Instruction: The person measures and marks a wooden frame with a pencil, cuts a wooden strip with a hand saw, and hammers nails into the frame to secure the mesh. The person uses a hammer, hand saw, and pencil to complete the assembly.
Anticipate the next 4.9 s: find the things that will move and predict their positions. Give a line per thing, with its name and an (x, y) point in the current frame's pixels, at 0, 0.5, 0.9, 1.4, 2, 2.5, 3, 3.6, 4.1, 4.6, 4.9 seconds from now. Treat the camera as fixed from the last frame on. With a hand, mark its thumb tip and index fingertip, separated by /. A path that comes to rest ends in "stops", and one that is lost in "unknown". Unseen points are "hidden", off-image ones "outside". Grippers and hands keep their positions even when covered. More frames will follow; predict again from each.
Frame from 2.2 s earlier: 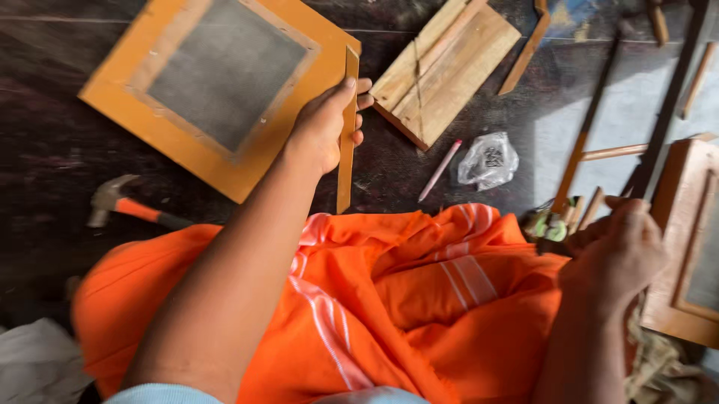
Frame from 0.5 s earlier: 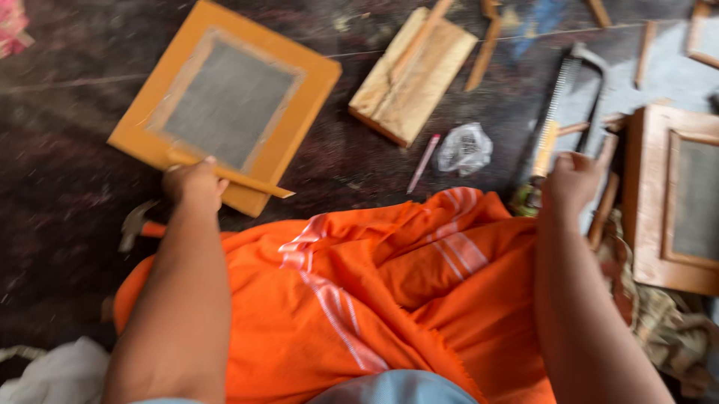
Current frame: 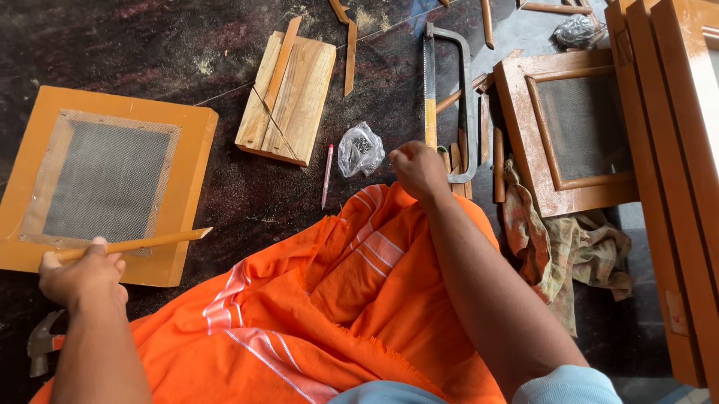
short mitred wooden strip: (133, 245) (123, 257) (144, 257) (147, 262) (150, 257) (158, 257) (162, 267) (165, 259) (177, 256) (178, 263) (174, 262)
hacksaw: (449, 103) (443, 98) (427, 107) (428, 119) stops
bunch of short wooden offcuts: (455, 166) (455, 166) (455, 166) (467, 156) (511, 173) (511, 187) stops
reddish-brown wooden strip: hidden hidden hidden hidden hidden hidden hidden hidden (519, 177) (514, 195) (510, 202)
left hand: (99, 246)/(57, 254) (87, 254)/(41, 269) (112, 249)/(76, 254) (113, 246)/(111, 247) (118, 236)/(120, 238) (127, 242)/(128, 245) (138, 234)/(138, 242) (141, 243)/(144, 249) (149, 242)/(151, 247) (151, 241)/(152, 246) (151, 241)/(139, 242)
right hand: (398, 150)/(400, 155) (400, 146)/(420, 135) (385, 162)/(389, 153) (441, 171)/(466, 161) (501, 166)/(504, 161) (514, 175)/(529, 172) (522, 213)/(544, 196) (513, 232)/(528, 222) (510, 228)/(516, 229) (520, 225)/(524, 220) (522, 224)/(523, 209)

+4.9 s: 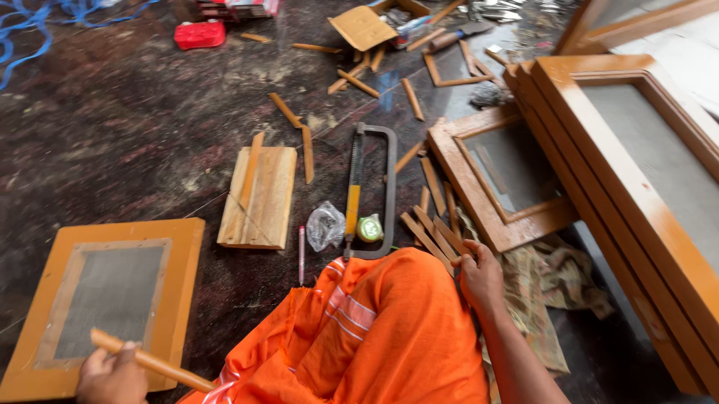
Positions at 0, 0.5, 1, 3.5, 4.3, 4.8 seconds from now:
short mitred wooden strip: (152, 361) (130, 361) (125, 350) hidden hidden outside
long wooden beading strip: (445, 11) (445, 11) (445, 11) hidden (376, 62) (215, 173)
reddish-brown wooden strip: (453, 239) (445, 234) (440, 230) hidden hidden hidden
left hand: (128, 344)/(117, 348) (105, 351)/(43, 357) (96, 341)/(39, 357) unknown
right hand: (467, 257)/(467, 243) (449, 255)/(447, 244) (452, 261)/(449, 244) (393, 34)/(402, 29) (410, 117)/(420, 112) (358, 207)/(358, 210)

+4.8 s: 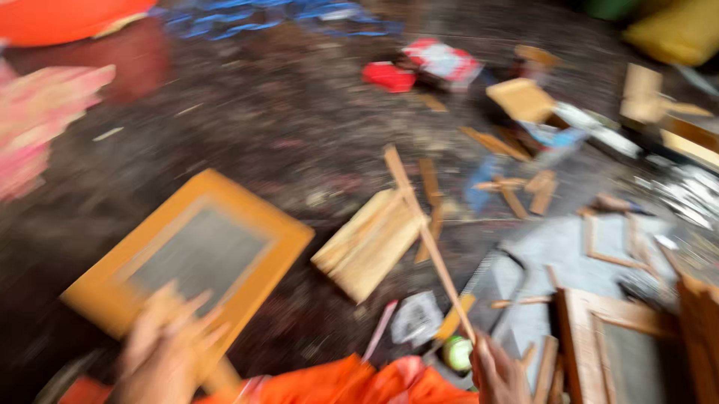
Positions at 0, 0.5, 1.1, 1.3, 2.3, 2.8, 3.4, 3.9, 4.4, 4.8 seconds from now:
short mitred wooden strip: (208, 359) (198, 362) (199, 360) (194, 369) (222, 311) (210, 307) (176, 365) stops
long wooden beading strip: (429, 241) outside outside outside (258, 346) (288, 306) (343, 286) (324, 311) (285, 296) (247, 268)
orange wooden frame with mesh: (197, 264) (197, 264) (197, 264) (197, 264) (197, 264) (197, 264) (253, 231) (250, 252) (214, 281) (214, 281)
left hand: (191, 306)/(181, 281) (205, 290)/(209, 248) (209, 280)/(212, 253) (200, 280)/(206, 266) (185, 271)/(192, 275) (227, 288)/(154, 274) (295, 328)/(276, 280) (281, 369)/(274, 332) (289, 342)/(277, 296) (304, 270)/(271, 230)
right hand: (483, 341)/(475, 340) outside outside outside (377, 402)/(374, 395) (373, 384)/(372, 385) (383, 371)/(373, 379) (378, 373)/(377, 369) (371, 341)/(373, 324) (368, 317)/(366, 299)

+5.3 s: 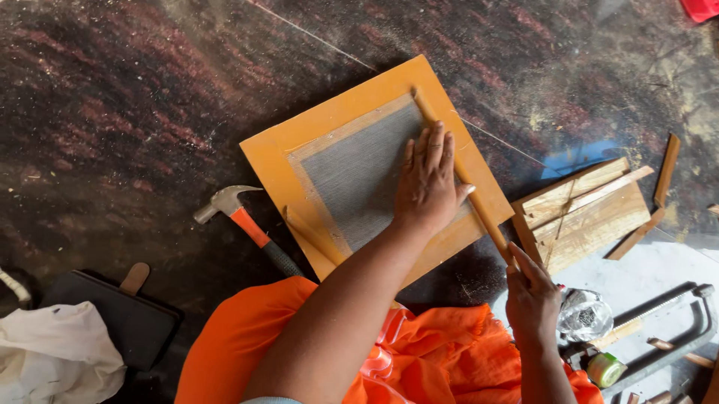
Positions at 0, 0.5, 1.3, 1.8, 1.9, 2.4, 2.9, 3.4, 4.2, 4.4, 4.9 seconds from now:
left hand: (469, 185)/(446, 129) (457, 178)/(445, 134) (451, 176)/(446, 136) (448, 175)/(446, 137) (448, 176)/(446, 137) (450, 176)/(445, 137) (453, 177)/(447, 139) (457, 178)/(450, 139) (478, 174)/(458, 131) stops
right hand: (509, 267)/(514, 246) (509, 268)/(512, 251) (514, 273)/(519, 259) (515, 279)/(516, 262) (519, 279)/(517, 261) (541, 272)/(531, 262) (520, 275)/(515, 266) (521, 277)/(516, 266) (523, 273)/(520, 263) stops

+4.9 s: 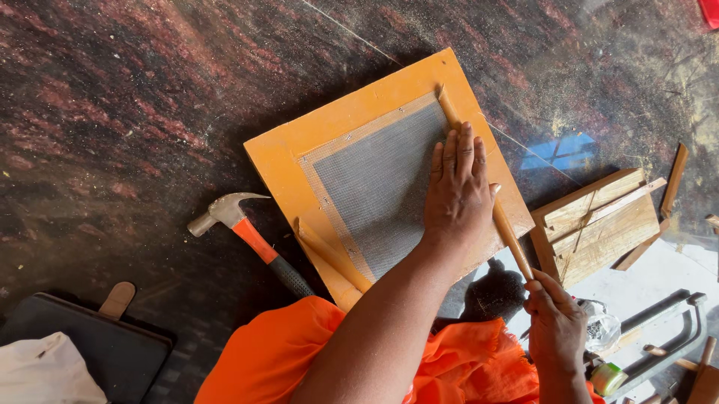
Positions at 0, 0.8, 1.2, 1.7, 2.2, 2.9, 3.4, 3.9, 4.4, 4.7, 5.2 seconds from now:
long wooden beading strip: (485, 185) (472, 180) (493, 199) (500, 206) (494, 205) (492, 203) (491, 203) (485, 204) (491, 203) (488, 190) (493, 199)
red and white pencil: (525, 333) (539, 325) (546, 320) (646, 336) (519, 256) (519, 255) (520, 255) (521, 258) (531, 255) (531, 291) (555, 329)
left hand: (498, 183)/(474, 136) (482, 183)/(470, 137) (498, 193)/(479, 138) (501, 196)/(482, 143) (495, 196)/(476, 141) (492, 195)/(474, 141) (491, 195)/(472, 141) (490, 194)/(471, 141) (492, 194)/(474, 141) (489, 191)/(486, 174) (488, 196)/(496, 191)
right hand: (536, 285)/(530, 273) (530, 282)/(525, 271) (568, 317)/(570, 324) (625, 307)/(618, 319) (516, 241)/(515, 237) (512, 242)/(511, 237) (512, 241)/(509, 237) (516, 241)/(511, 234) (526, 243)/(521, 233) (529, 274)/(542, 260) (542, 304)/(584, 301)

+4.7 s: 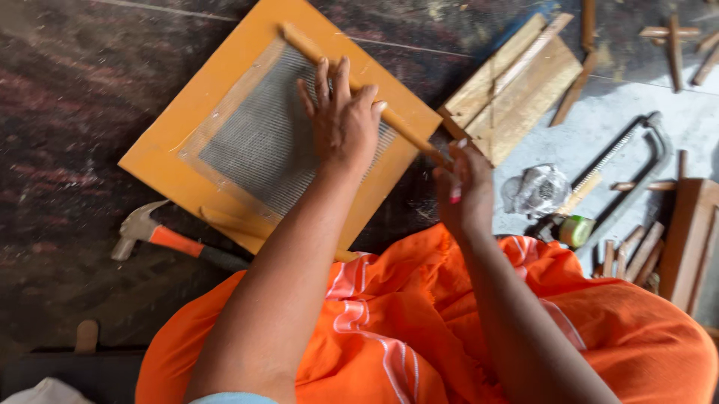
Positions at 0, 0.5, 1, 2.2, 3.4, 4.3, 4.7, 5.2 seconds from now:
long wooden beading strip: (376, 105) (385, 111) (385, 109) (380, 26) (407, 220) (398, 230) (389, 214) (411, 201)
red and white pencil: (457, 180) (488, 203) (386, 238) (460, 157) (372, 321) (390, 329) (468, 292) (451, 300)
wooden mitre block: (511, 90) (511, 90) (511, 90) (487, 102) (464, 193) stops
left hand: (380, 105)/(371, 91) (379, 110)/(384, 102) (382, 103)/(385, 100) (353, 44)/(350, 32) (375, 249)/(363, 226) (400, 233)/(393, 218) (383, 224)/(364, 209) (415, 206)/(366, 183)
right hand: (445, 164)/(452, 146) (465, 187)/(496, 166) (364, 235)/(383, 217) (455, 159)/(464, 131) (367, 337)/(368, 302) (396, 349)/(388, 329) (462, 294)/(462, 272) (447, 301)/(443, 281)

